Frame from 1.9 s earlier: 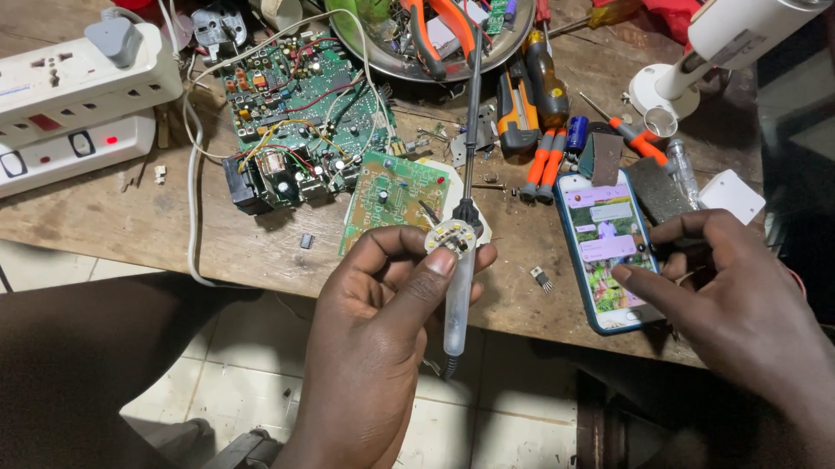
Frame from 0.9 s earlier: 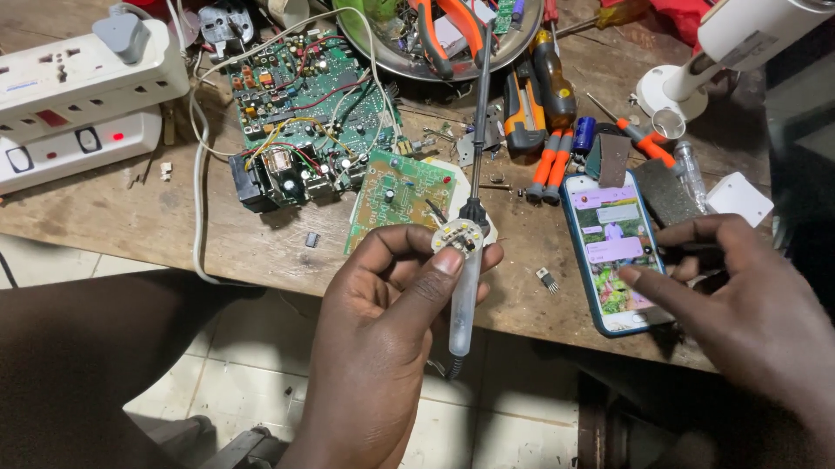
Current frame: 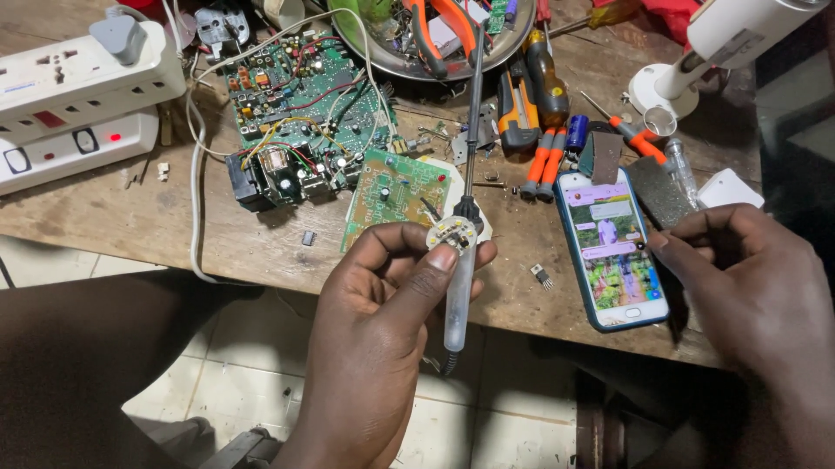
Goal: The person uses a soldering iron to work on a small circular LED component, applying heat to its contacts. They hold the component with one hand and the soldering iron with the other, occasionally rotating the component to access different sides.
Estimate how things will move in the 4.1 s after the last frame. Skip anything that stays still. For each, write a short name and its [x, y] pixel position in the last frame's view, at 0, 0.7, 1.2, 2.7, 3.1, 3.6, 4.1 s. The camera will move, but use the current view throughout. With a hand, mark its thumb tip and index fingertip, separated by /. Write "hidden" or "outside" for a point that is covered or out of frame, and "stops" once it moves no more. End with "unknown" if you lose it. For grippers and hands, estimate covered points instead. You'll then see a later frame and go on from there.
right hand: [653, 240]/[673, 242] [643, 246]/[660, 228] [632, 231]/[622, 202] [678, 222]/[681, 183] [647, 268]/[670, 209] [636, 272]/[662, 220] [641, 287]/[656, 223]

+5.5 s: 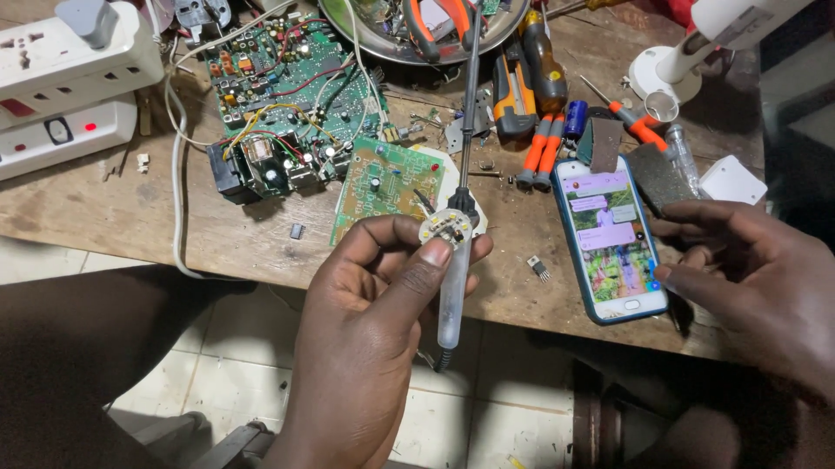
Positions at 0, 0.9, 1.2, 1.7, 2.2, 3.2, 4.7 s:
right hand: [657, 278]/[667, 211] [614, 254]/[656, 198] [626, 246]/[662, 198] [624, 280]/[653, 202] [627, 255]/[662, 200] [627, 270]/[661, 198] [651, 253]/[660, 227]

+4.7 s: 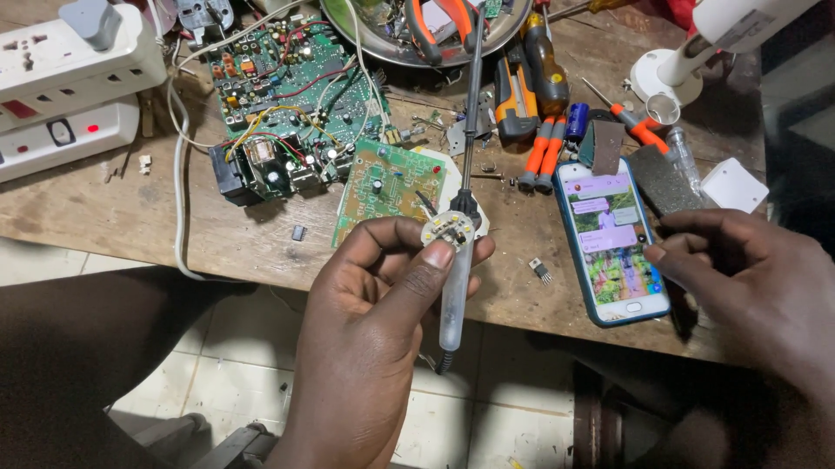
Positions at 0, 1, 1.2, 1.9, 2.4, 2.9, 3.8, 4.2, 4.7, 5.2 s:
right hand: [652, 254]/[661, 228] [644, 255]/[661, 224] [647, 251]/[664, 224] [635, 254]/[658, 217] [629, 258]/[654, 219] [640, 272]/[655, 215] [637, 267]/[654, 214] [639, 266]/[659, 211] [642, 295]/[657, 215] [645, 281]/[659, 216]

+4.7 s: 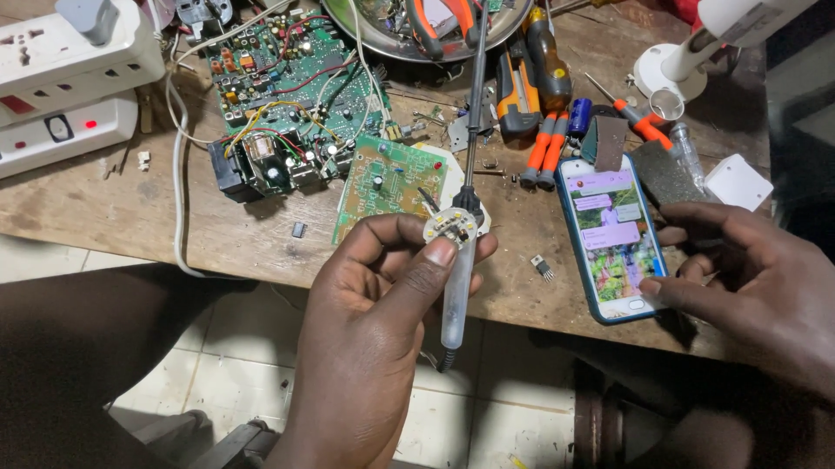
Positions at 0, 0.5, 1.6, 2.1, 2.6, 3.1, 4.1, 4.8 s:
right hand: [645, 292]/[660, 212] [648, 278]/[663, 213] [622, 268]/[660, 210] [653, 253]/[669, 212] [646, 286]/[664, 211] [643, 255]/[664, 211] [643, 259]/[661, 208] [654, 266]/[671, 205]

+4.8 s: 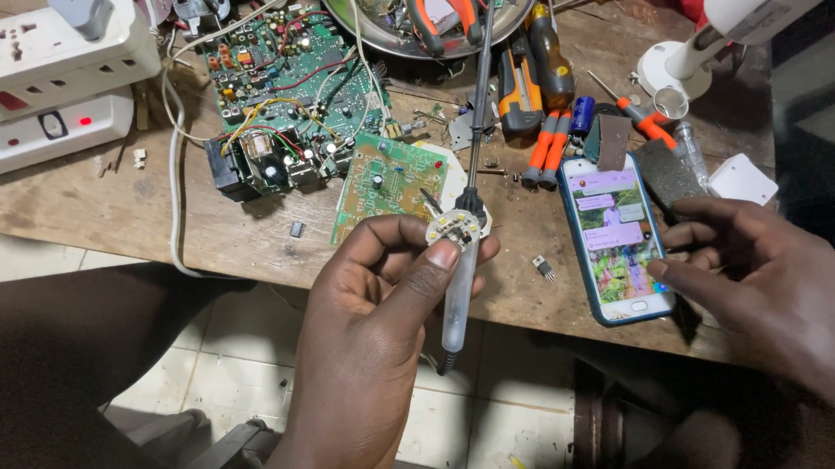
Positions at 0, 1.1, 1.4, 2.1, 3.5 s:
right hand: [657, 269]/[674, 207] [645, 266]/[665, 209] [657, 261]/[673, 207] [660, 274]/[675, 210] [643, 288]/[665, 207]

